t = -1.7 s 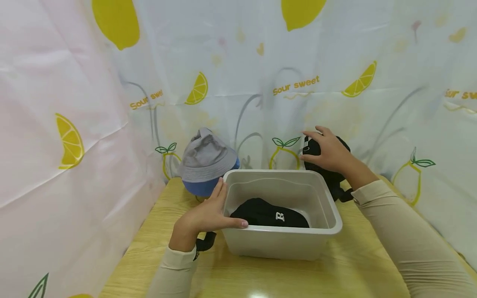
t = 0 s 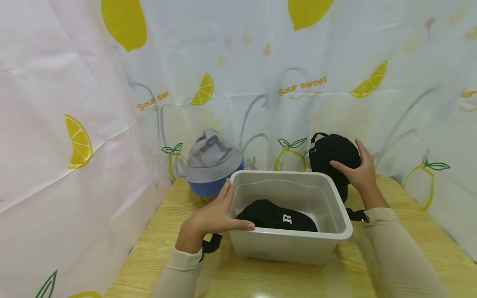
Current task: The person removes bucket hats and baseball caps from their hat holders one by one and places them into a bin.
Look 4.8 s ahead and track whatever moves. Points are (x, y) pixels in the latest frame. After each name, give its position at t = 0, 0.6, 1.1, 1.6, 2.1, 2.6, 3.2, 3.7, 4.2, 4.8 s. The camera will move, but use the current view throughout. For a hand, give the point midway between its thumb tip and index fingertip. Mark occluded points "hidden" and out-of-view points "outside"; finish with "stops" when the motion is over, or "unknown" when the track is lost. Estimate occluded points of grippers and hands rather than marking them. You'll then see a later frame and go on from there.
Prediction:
plain black baseball cap: (333, 159) (334, 160) (333, 159) (336, 160) (341, 159) (347, 153) (354, 144) (356, 136) (345, 135) (323, 142)
right hand: (342, 149) (343, 155) (344, 153) (347, 151) (352, 146) (359, 136) (367, 123) (370, 112) (359, 111) (335, 117)

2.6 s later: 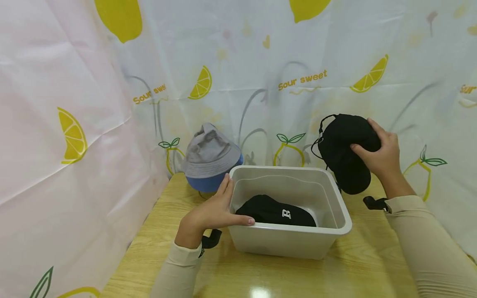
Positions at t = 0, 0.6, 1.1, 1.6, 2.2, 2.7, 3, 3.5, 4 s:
plain black baseball cap: (347, 149) (355, 140) (357, 132) (347, 131) (325, 138) (306, 151) (297, 162) (288, 180) (284, 192)
right hand: (359, 132) (367, 119) (370, 108) (360, 106) (336, 113) (314, 126) (299, 139) (284, 156) (273, 170)

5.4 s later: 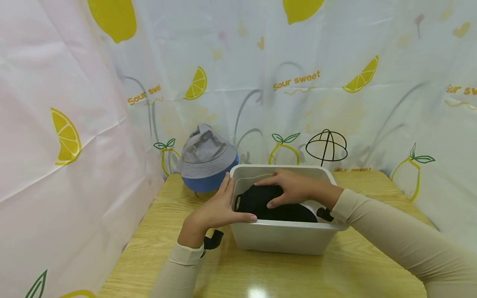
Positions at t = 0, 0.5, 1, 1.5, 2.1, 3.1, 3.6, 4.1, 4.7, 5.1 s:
plain black baseball cap: (268, 204) (271, 207) (272, 211) (272, 213) (274, 214) (275, 213) (279, 208) stops
right hand: (257, 195) (254, 199) (249, 206) (246, 211) (244, 215) (245, 211) (251, 191) (270, 179) (309, 171) (324, 176)

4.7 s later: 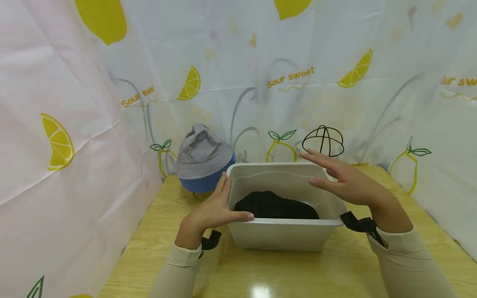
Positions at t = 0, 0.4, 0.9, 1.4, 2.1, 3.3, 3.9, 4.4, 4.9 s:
right hand: (303, 168) (319, 173) (315, 185) (315, 186) (317, 190) stops

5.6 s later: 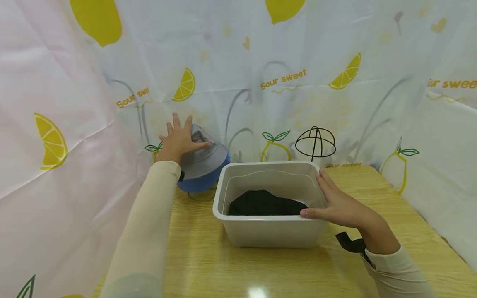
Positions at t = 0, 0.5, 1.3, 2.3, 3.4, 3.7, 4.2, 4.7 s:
gray bucket hat: (202, 154) (203, 153) (202, 152) (200, 145) (201, 126) (207, 121) (220, 120) (236, 125)
left hand: (196, 129) (199, 135) (196, 135) (192, 127) (187, 104) (191, 100) (204, 100) (222, 106)

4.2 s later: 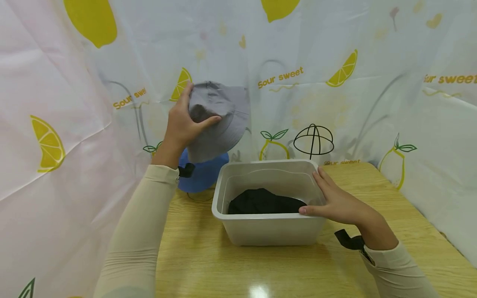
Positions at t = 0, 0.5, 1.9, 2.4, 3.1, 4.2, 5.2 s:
gray bucket hat: (216, 119) (232, 123) (266, 155) (274, 167) (283, 177) (278, 194) (277, 202)
left hand: (201, 99) (219, 106) (260, 141) (270, 156) (276, 165) (278, 185) (279, 201)

